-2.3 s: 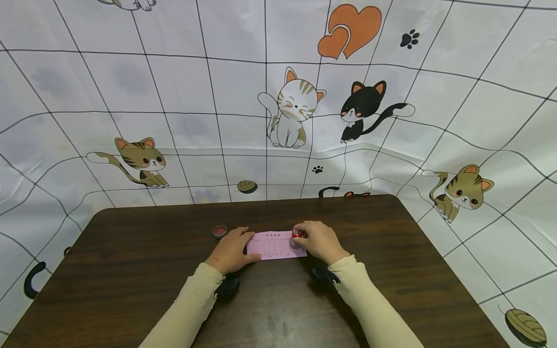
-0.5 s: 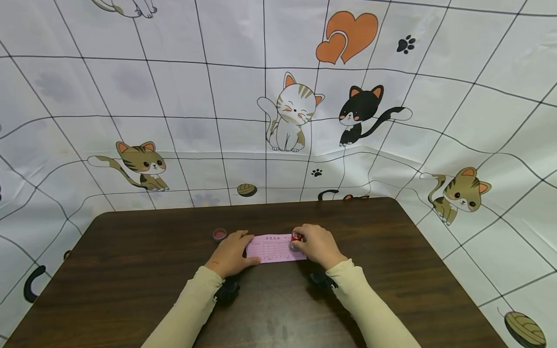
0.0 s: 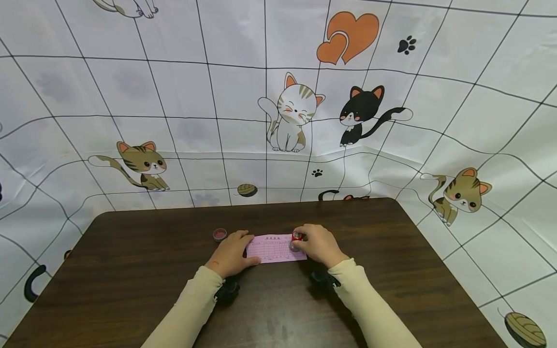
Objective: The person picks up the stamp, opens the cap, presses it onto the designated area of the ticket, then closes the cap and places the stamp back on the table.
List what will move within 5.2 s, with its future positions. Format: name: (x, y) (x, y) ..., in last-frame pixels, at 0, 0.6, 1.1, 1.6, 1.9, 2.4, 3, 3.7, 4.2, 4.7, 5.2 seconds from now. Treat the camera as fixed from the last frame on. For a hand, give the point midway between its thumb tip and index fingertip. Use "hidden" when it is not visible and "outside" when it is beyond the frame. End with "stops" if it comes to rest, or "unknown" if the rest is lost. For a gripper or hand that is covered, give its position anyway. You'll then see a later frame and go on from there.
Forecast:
red and grey stamp: (296, 240) (296, 240) (296, 240) (297, 240) (296, 240) (296, 240) (296, 240) (301, 225) (299, 224) stops
right hand: (289, 240) (289, 240) (289, 240) (289, 241) (289, 241) (289, 241) (289, 240) (297, 224) (298, 226) (296, 224) (295, 223)

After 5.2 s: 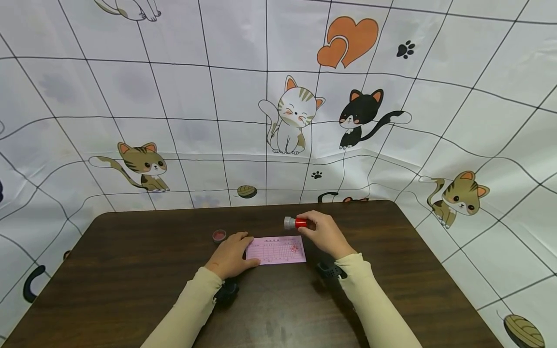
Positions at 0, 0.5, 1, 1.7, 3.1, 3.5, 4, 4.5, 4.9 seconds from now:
round grey stamp cap: (219, 236) (219, 236) (219, 236) (219, 236) (224, 230) (230, 228) (237, 228) (239, 229) (241, 228)

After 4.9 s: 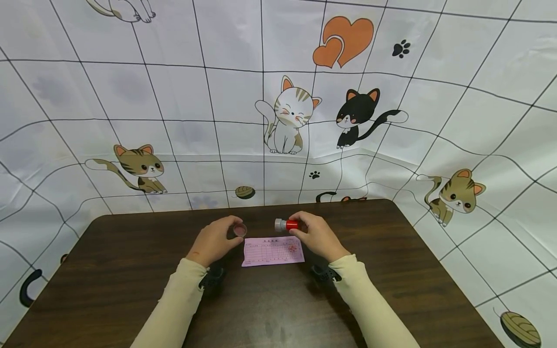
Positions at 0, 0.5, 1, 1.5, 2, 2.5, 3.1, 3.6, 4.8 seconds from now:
red and grey stamp: (287, 224) (285, 224) (285, 225) (285, 224) (281, 225) (277, 226) (275, 228) stops
round grey stamp cap: (239, 229) (243, 228) (243, 228) (244, 227) (248, 226) (252, 227) (256, 229) (258, 230) (262, 233)
left hand: (240, 231) (244, 228) (243, 228) (245, 225) (248, 226) (252, 227) (256, 231) (258, 231) (262, 234)
right hand: (287, 227) (285, 228) (285, 227) (285, 227) (282, 228) (278, 228) (276, 230) (273, 231) (271, 233)

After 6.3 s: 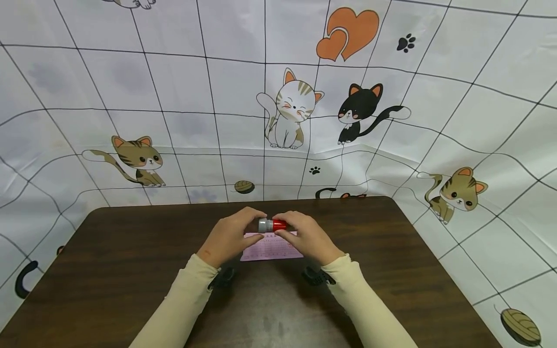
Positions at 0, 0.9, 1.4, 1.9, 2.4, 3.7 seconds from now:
red and grey stamp: (276, 225) (277, 226) (276, 226) (276, 224) (283, 220) (309, 215)
round grey stamp cap: (262, 225) (263, 227) (263, 227) (262, 225) (270, 221) (302, 220)
left hand: (261, 227) (262, 228) (261, 229) (262, 226) (252, 236) (247, 245)
right hand: (272, 227) (271, 228) (271, 228) (272, 225) (279, 221) (305, 213)

